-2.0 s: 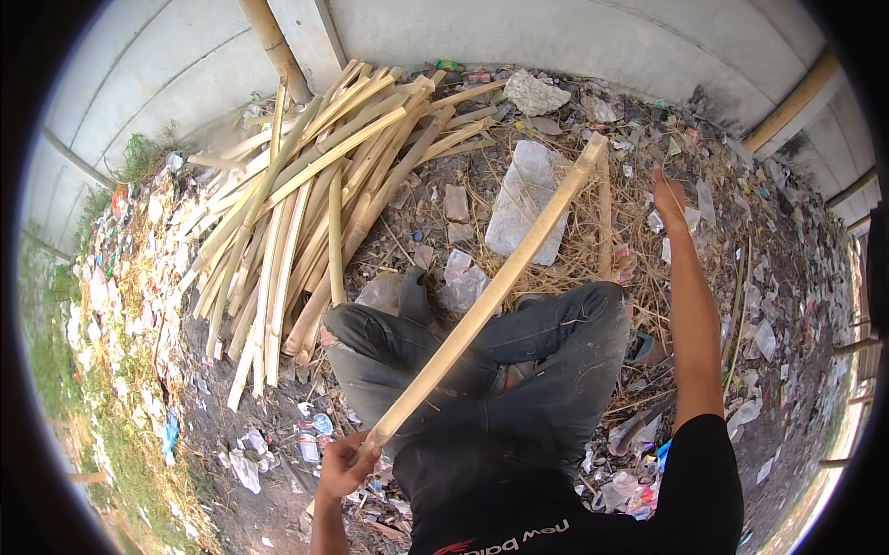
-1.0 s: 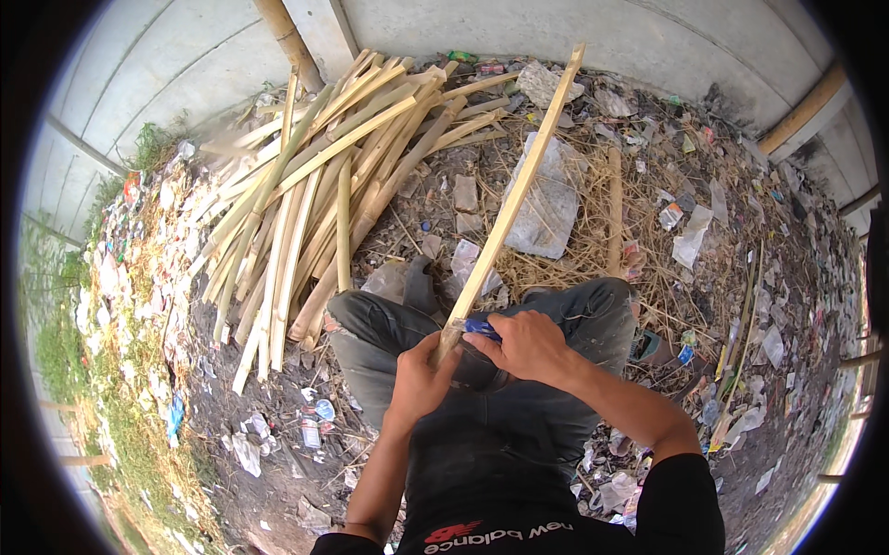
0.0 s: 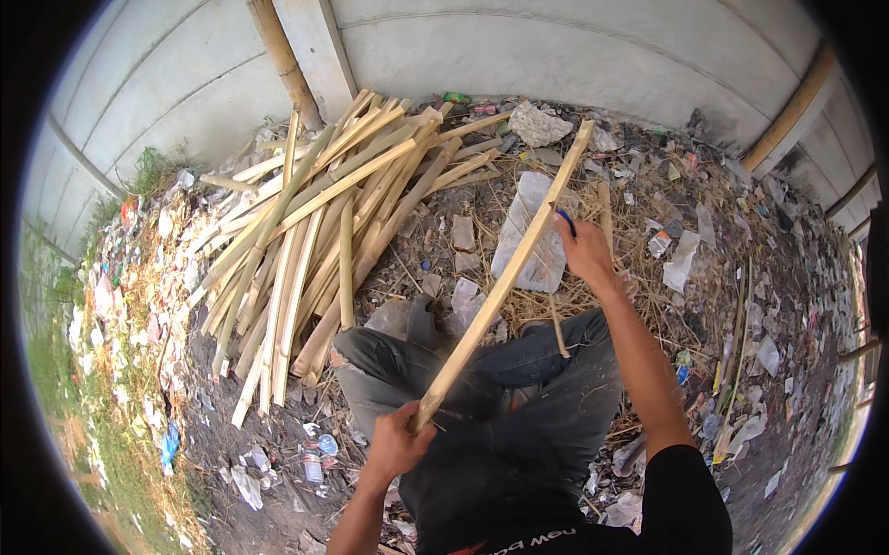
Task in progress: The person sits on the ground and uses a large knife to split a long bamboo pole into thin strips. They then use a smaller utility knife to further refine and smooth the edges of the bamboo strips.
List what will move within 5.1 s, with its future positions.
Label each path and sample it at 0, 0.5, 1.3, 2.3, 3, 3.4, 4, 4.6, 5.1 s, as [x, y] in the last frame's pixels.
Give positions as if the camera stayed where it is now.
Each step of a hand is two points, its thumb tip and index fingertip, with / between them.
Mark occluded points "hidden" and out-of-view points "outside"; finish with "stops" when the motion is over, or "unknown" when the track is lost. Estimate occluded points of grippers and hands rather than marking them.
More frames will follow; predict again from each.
long pale bamboo strip: [503, 283] [540, 317] [522, 300] [487, 276] [529, 273] [528, 245] [503, 285] [512, 300] [492, 300]
blue utility knife: [567, 221] [612, 220] [557, 263] [491, 314] [571, 261] [534, 298] [516, 298] [558, 258] [538, 264]
left hand: [431, 423]/[424, 408] [442, 449]/[438, 419] [465, 421]/[468, 389] [452, 399]/[460, 367] [453, 410]/[453, 377] [463, 392]/[462, 381] [448, 390]/[442, 372] [434, 417]/[431, 396] [410, 425]/[406, 408]
right hand: [556, 221]/[568, 244] [610, 219]/[612, 248] [537, 273]/[551, 293] [491, 310]/[516, 316] [562, 255]/[539, 265] [514, 299]/[520, 308] [495, 314]/[517, 324] [547, 254]/[562, 273] [533, 268]/[550, 270]

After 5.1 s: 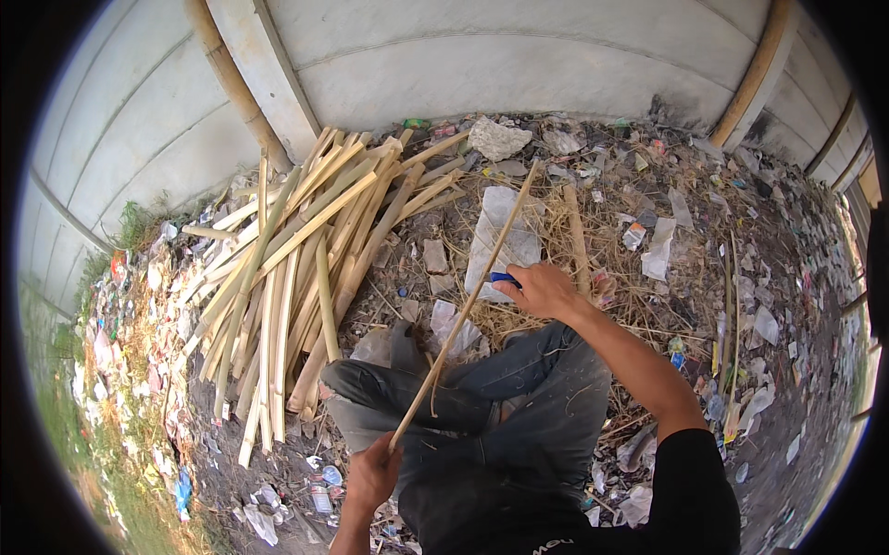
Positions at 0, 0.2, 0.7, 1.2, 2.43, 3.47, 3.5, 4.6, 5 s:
long pale bamboo strip: [461, 319] [469, 318] [472, 332] [466, 338] [475, 365] [465, 279] [471, 287] [473, 318] [474, 372]
blue utility knife: [501, 277] [544, 221] [557, 223] [556, 245] [645, 225] [478, 314] [525, 262] [525, 256] [517, 276]
left hand: [399, 448]/[393, 432] [393, 456]/[388, 440] [391, 458]/[388, 443] [374, 457]/[375, 452] [358, 466]/[358, 453] [435, 399]/[422, 381] [432, 409]/[420, 391] [420, 439]/[405, 419] [382, 489]/[373, 471]
right hand: [497, 282]/[516, 282] [529, 228]/[543, 240] [550, 222]/[564, 235] [547, 251]/[561, 246] [671, 204]/[660, 203] [472, 319]/[495, 320] [504, 289]/[521, 297] [518, 261]/[533, 271] [637, 204]/[636, 223]

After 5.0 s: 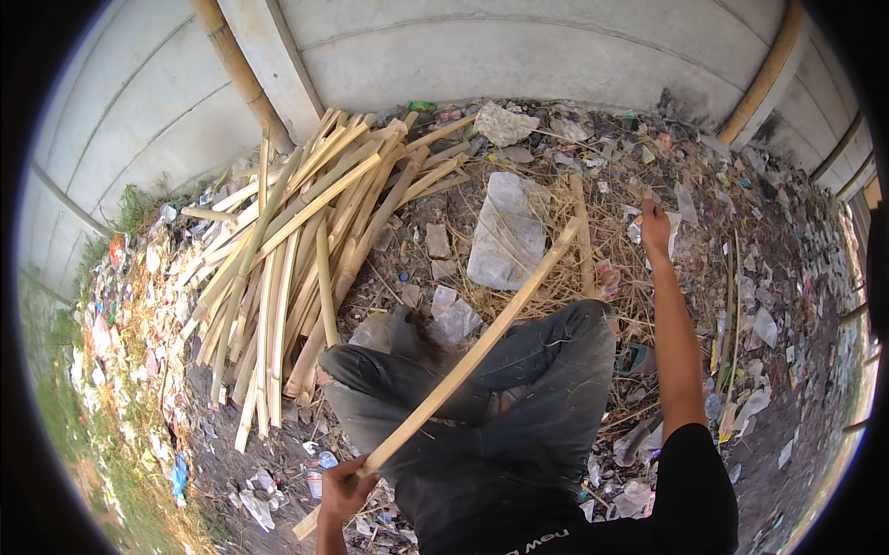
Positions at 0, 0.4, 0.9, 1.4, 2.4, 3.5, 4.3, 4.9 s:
long pale bamboo strip: [471, 361] [467, 270] [465, 263] [452, 253] [436, 314] [506, 348] [461, 250] [458, 265]
blue utility knife: [516, 265] [507, 288] [460, 328] [441, 352] [596, 231] hidden [457, 324] [457, 329]
left hand: [377, 480]/[368, 462] [428, 395]/[411, 373] [431, 383]/[415, 360] [423, 377]/[405, 358] [385, 449]/[379, 436] [408, 464]/[398, 443] [425, 387]/[405, 367] [419, 402]/[400, 380]
right hand: [638, 196]/[636, 215] [502, 295]/[520, 298] [458, 332]/[483, 332] [439, 355]/[463, 350] [591, 221]/[607, 230] [594, 194]/[596, 210] [447, 344]/[474, 341] [453, 331]/[478, 325]

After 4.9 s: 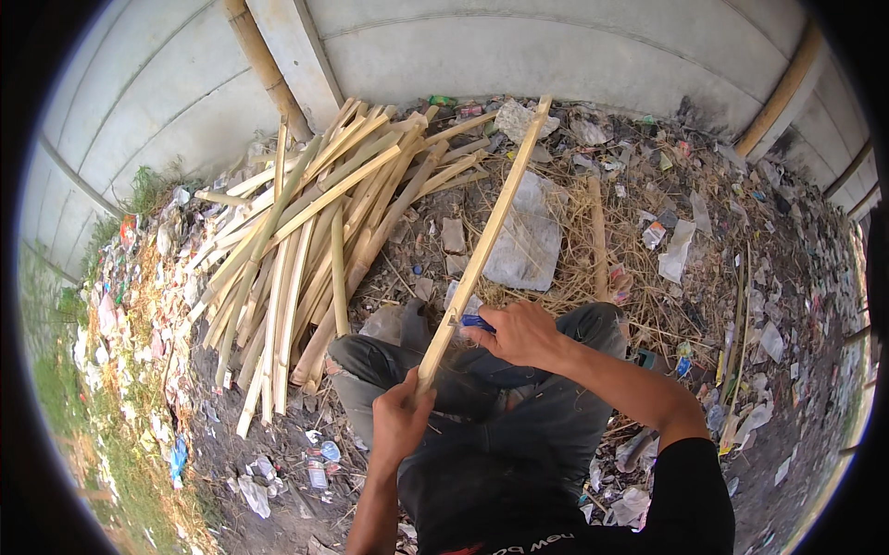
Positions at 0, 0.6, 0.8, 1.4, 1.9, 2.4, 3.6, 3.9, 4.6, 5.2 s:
long pale bamboo strip: [479, 258] [483, 328] [481, 326] [478, 331] [468, 339] [470, 350] [485, 292] [461, 250] [460, 249] [474, 341]
blue utility knife: [475, 322] [585, 203] [586, 197] [589, 221] [587, 217] [630, 208] [540, 251] [508, 297] [458, 326] [567, 215]
left hand: [431, 393]/[413, 370] [404, 459]/[394, 435] [400, 458]/[391, 435] [384, 461]/[381, 443] [372, 459]/[366, 440] [360, 462]/[353, 441] [436, 405]/[420, 389] [431, 375]/[415, 357] [433, 373]/[414, 354] [406, 467]/[391, 447]
right hand: [471, 324]/[496, 319] [570, 205]/[585, 218] [574, 198]/[589, 212] [574, 228]/[588, 221] [570, 226]/[576, 208] [626, 180]/[619, 190] [521, 251]/[534, 274] [494, 302]/[512, 312] [452, 333]/[474, 325] [557, 214]/[570, 230]

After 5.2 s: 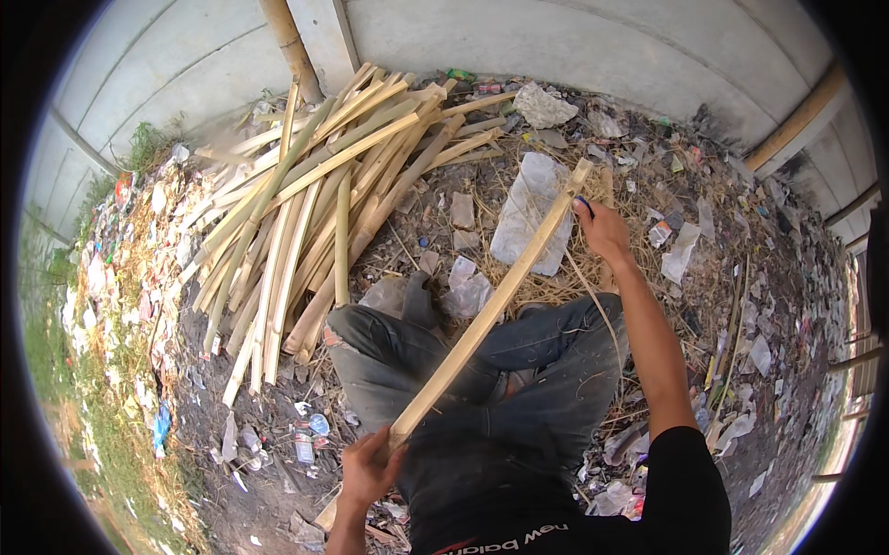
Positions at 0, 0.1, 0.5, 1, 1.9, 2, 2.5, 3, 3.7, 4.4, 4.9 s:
long pale bamboo strip: [482, 322] [482, 324] [477, 317] [471, 323] [435, 307] [435, 312] [435, 344] [436, 351] [427, 319] [478, 263] [488, 236]
blue utility knife: [583, 205] [584, 205] [583, 204] [575, 228] [572, 215] [561, 214] [562, 234] [567, 253] [624, 231] [486, 280] [477, 304]
left hand: [404, 448]/[389, 427] [401, 450]/[388, 429] [390, 443]/[388, 425] [378, 434]/[376, 422] [337, 425]/[329, 407] [334, 427]/[325, 408] [319, 440]/[312, 419] [317, 439]/[313, 421] [320, 433]/[312, 412] [402, 392]/[396, 371] [436, 363]/[434, 344]
right hand: [575, 203]/[585, 220] [577, 201]/[587, 218] [573, 204]/[590, 215] [566, 232]/[583, 243] [556, 226]/[562, 204] [545, 228]/[550, 205] [555, 258]/[553, 249] [554, 269]/[553, 263] [610, 205]/[610, 212] [475, 286]/[484, 287] [461, 318]/[481, 319]

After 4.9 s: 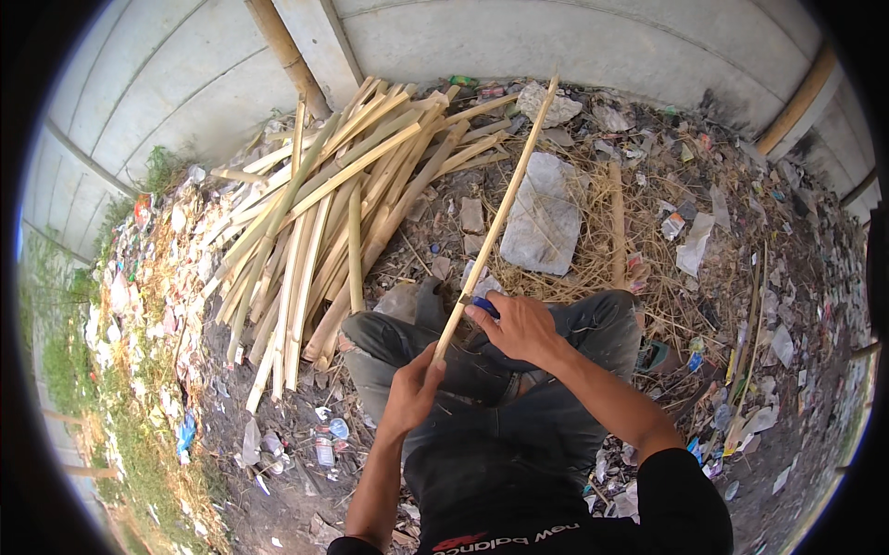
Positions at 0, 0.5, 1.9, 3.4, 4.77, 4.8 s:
long pale bamboo strip: [490, 239] [492, 249] [500, 318] [512, 255] [500, 296] [499, 300]
blue utility knife: [482, 305] [480, 322] [625, 195] [488, 329] [639, 177] [649, 178]
left hand: [443, 364]/[442, 346] [444, 377]/[443, 358] [403, 440]/[412, 430] [461, 380]/[456, 378] [388, 428]/[383, 414] [387, 430]/[382, 417]
right hand: [466, 320]/[488, 321] [471, 325]/[491, 324] [613, 189]/[617, 198] [482, 329]/[502, 332] [622, 166]/[629, 167] [631, 167]/[636, 170]

